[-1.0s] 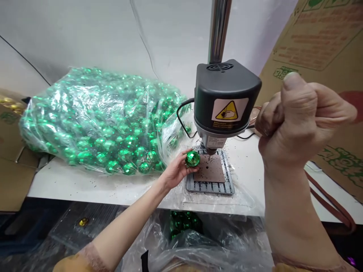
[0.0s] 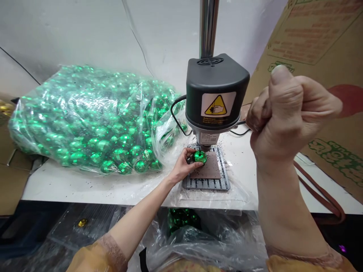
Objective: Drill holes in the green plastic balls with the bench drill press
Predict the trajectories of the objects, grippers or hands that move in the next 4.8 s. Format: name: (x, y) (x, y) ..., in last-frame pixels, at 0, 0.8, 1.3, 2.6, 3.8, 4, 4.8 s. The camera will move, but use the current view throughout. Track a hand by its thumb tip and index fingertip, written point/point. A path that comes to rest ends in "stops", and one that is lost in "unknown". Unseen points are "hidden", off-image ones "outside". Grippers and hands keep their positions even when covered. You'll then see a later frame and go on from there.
drill press feed lever: (244, 122) (245, 122) (242, 129) (239, 136) (243, 124) stops
left hand: (205, 163)/(195, 152) (209, 168)/(202, 155) (210, 169)/(202, 155) (210, 170)/(202, 157) (178, 130)/(178, 125) unknown
right hand: (269, 70)/(268, 120) (266, 63)/(272, 120) (267, 119)/(272, 154) (247, 150)/(263, 170) (270, 76)/(264, 124) (273, 76)/(264, 123) (272, 78)/(263, 126)

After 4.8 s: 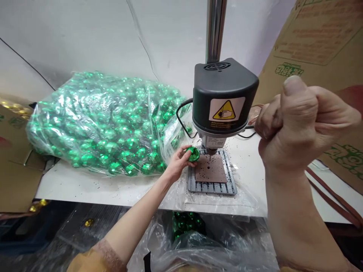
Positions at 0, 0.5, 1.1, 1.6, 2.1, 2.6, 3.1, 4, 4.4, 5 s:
green plastic ball: (193, 155) (203, 161) (209, 164) (210, 164) (210, 164) (210, 164) (210, 164) hidden hidden hidden
drill press feed lever: (252, 127) (253, 127) (253, 127) (250, 133) (249, 135) (248, 138) (249, 134) (251, 127) stops
left hand: (193, 149)/(192, 147) (207, 161)/(201, 155) (216, 169)/(208, 157) (216, 170)/(208, 158) (216, 170)/(208, 158) (215, 170)/(207, 158) (216, 169)/(208, 158) (182, 149)/(187, 145) (182, 136)/(184, 131) (194, 159)/(187, 152)
right hand: (283, 82)/(272, 130) (286, 73)/(275, 129) (286, 81)/(273, 133) (279, 126)/(273, 159) (272, 139)/(283, 166) (266, 152)/(275, 172) (269, 132)/(277, 165) (284, 83)/(272, 129) (284, 84)/(273, 132) (283, 76)/(277, 132)

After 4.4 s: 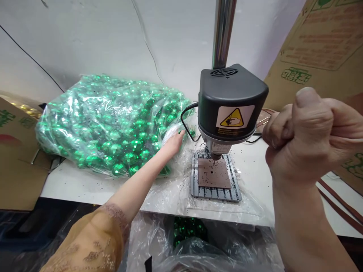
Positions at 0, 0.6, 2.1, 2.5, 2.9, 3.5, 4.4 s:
green plastic ball: hidden (195, 162) (210, 163) (213, 165) (213, 166) stops
left hand: (186, 139)/(187, 134) (198, 163)/(191, 155) (211, 166)/(207, 155) (215, 171)/(208, 158) (217, 175)/(210, 160) (219, 178)/(211, 163) (219, 178)/(211, 162)
right hand: (296, 92)/(283, 140) (295, 84)/(287, 140) (302, 97)/(279, 144) (302, 96)/(279, 145) (301, 98)/(278, 144) (298, 113)/(278, 153) (290, 142)/(291, 171)

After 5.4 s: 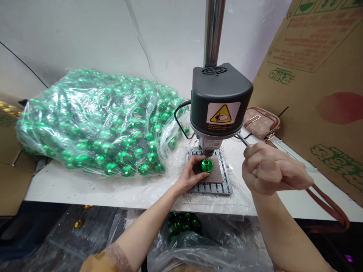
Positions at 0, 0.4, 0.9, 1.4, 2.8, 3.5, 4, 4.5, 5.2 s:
green plastic ball: (207, 165) (207, 166) (202, 221) hidden hidden hidden hidden hidden hidden
drill press feed lever: (243, 141) (243, 140) (246, 129) (246, 129) (247, 130) (246, 130) (247, 130) (247, 127) (246, 126)
left hand: (211, 174)/(204, 159) (211, 174)/(203, 159) (210, 235)/(202, 210) unknown
right hand: (258, 157)/(263, 176) (255, 147)/(268, 173) (266, 85)/(269, 127) (267, 86)/(268, 129) (271, 87)/(270, 131) (272, 84)/(270, 131) (273, 84)/(269, 131) (272, 74)/(268, 120) (269, 68)/(266, 117)

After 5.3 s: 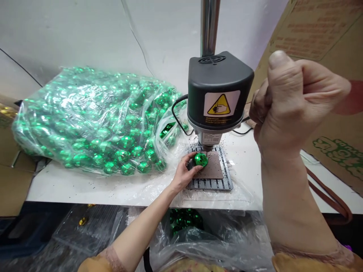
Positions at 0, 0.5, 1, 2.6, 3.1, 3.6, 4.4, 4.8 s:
green plastic ball: (201, 159) (204, 160) (206, 161) (207, 161) (206, 162) (203, 222) hidden hidden
drill press feed lever: (247, 119) (248, 118) (248, 119) (244, 135) (246, 122) stops
left hand: (204, 165)/(197, 153) (209, 167)/(202, 154) (213, 166)/(204, 155) (212, 166)/(204, 157) (212, 166)/(204, 156) (206, 239)/(211, 231) (169, 138)/(170, 135) (181, 143)/(181, 143)
right hand: (272, 49)/(268, 106) (275, 46)/(270, 106) (275, 57)/(273, 110) (255, 152)/(265, 173) (269, 75)/(269, 123) (270, 69)/(272, 117) (273, 66)/(273, 119) (270, 72)/(273, 119)

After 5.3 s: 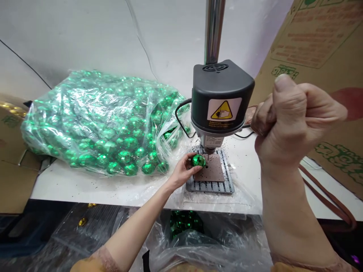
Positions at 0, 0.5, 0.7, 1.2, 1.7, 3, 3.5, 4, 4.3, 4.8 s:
green plastic ball: (199, 161) (203, 163) (205, 163) (208, 164) (208, 164) (208, 164) (208, 164) (204, 168) (197, 230) hidden
drill press feed lever: (249, 126) (249, 126) (249, 127) (248, 128) (245, 132) (244, 137) (242, 141) (248, 123) stops
left hand: (204, 167)/(197, 155) (208, 171)/(204, 156) (209, 170)/(204, 156) (213, 172)/(207, 157) (214, 171)/(207, 158) (214, 172)/(206, 159) (213, 171)/(206, 158) (211, 174)/(203, 164) (205, 243)/(205, 214) (170, 137)/(173, 136)
right hand: (273, 71)/(273, 123) (272, 71)/(273, 123) (271, 75)/(275, 123) (277, 89)/(270, 135) (270, 126)/(271, 158) (261, 154)/(265, 170) (244, 155)/(260, 176) (258, 70)/(267, 110) (262, 71)/(267, 112) (264, 72)/(266, 114)

